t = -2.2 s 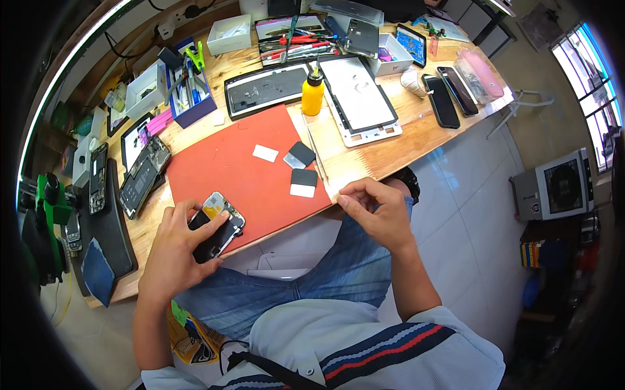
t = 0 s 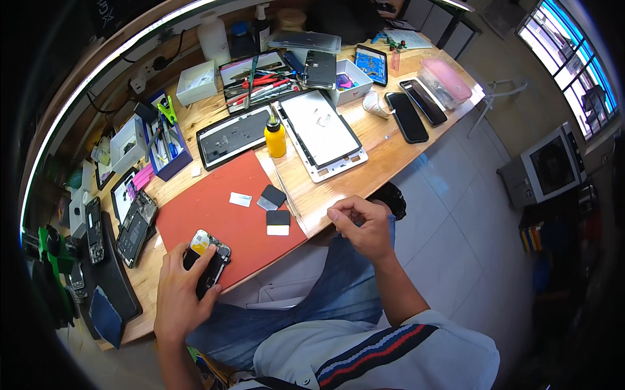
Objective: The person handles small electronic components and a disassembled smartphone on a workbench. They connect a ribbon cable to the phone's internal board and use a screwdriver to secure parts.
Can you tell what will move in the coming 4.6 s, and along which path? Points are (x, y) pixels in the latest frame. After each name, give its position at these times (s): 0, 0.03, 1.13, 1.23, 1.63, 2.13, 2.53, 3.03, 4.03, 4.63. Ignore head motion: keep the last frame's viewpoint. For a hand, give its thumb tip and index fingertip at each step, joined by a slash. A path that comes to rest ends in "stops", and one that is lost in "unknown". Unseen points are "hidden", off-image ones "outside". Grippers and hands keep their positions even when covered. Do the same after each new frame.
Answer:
left hand: (217, 291)/(210, 250) (217, 292)/(210, 252) (249, 282)/(222, 245) (251, 282)/(225, 247) (255, 279)/(232, 247) (249, 280)/(231, 246) (240, 279)/(226, 249) (245, 282)/(226, 248) (255, 304)/(242, 284) (305, 323)/(304, 307)
right hand: (331, 212)/(332, 212) (329, 213)/(332, 213) (336, 189)/(337, 188) (329, 190)/(331, 191) (316, 178)/(318, 180) (296, 183)/(298, 184) (299, 183)/(302, 186) (295, 182)/(295, 185) (300, 172)/(303, 176) (300, 172)/(302, 174)

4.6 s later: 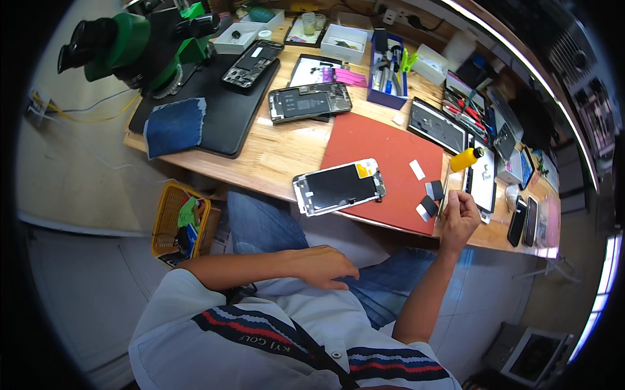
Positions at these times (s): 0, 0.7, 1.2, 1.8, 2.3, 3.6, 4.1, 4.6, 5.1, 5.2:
left hand: (344, 289)/(354, 278) (339, 275)/(329, 273) (355, 253)/(341, 251) (336, 209)/(335, 203) (287, 235)/(282, 232) (379, 270)/(395, 261) (378, 269)/(386, 259) (370, 279)/(371, 272) (328, 129)/(331, 114) (313, 115)/(313, 99)
right hand: (453, 192)/(451, 194) (440, 221)/(448, 243) (470, 201)/(461, 219) (470, 193)/(452, 206) (454, 194)/(438, 209) (444, 204)/(441, 219) (456, 206)/(450, 224) (454, 208)/(448, 225) (468, 243)/(456, 254) (463, 250)/(451, 260)

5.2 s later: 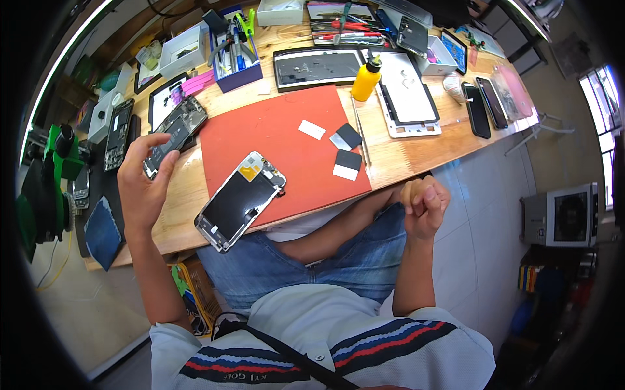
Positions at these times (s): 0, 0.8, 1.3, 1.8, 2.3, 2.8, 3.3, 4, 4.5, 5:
detached phone screen with yellow sticker: (240, 201) (244, 196) (254, 195) (268, 191) stops
yellow squeeze bottle: (366, 80) (366, 80) (366, 80) (358, 68) (278, 22) stops
silver precision screwdriver with red cap: hidden hidden hidden hidden hidden hidden hidden (358, 68) (436, 49) (460, 115)
left hand: (172, 154)/(164, 139) (253, 228)/(230, 166) (249, 222)/(249, 154) (279, 175)/(274, 145) (276, 170)/(267, 164) (274, 174)/(272, 167) (270, 172)/(268, 166) (300, 168)/(298, 150) (231, 134)/(222, 124) (237, 135)/(233, 121)
right hand: (426, 185)/(419, 202) (359, 210)/(361, 219) (406, 192)/(404, 186) (356, 67)/(375, 65) (297, 25)/(307, 9) (388, 42)/(387, 40) (385, 40)/(386, 35) (358, 79)/(361, 70) (442, 37)/(448, 8) (472, 110)/(494, 101)

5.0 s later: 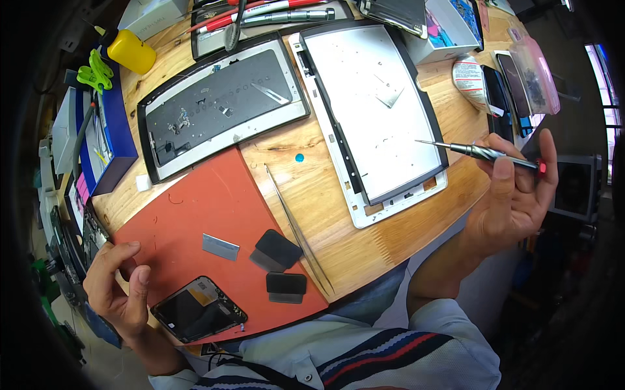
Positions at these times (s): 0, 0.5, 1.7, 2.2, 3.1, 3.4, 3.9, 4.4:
silver precision screwdriver with red cap: (480, 153) (468, 153) (324, 241) (308, 231) (352, 150) outside outside hidden
left hand: (141, 268)/(130, 246) (167, 259)/(149, 229) (210, 287)/(193, 276) (205, 275)/(189, 270) (205, 273)/(195, 269) (194, 268)/(184, 264) (205, 267)/(192, 264) (208, 264)/(193, 257)
right hand: (505, 156)/(540, 134) (489, 159)/(517, 147) (353, 261)/(403, 199) (324, 256)/(372, 191) (332, 165)/(408, 93) outside outside outside

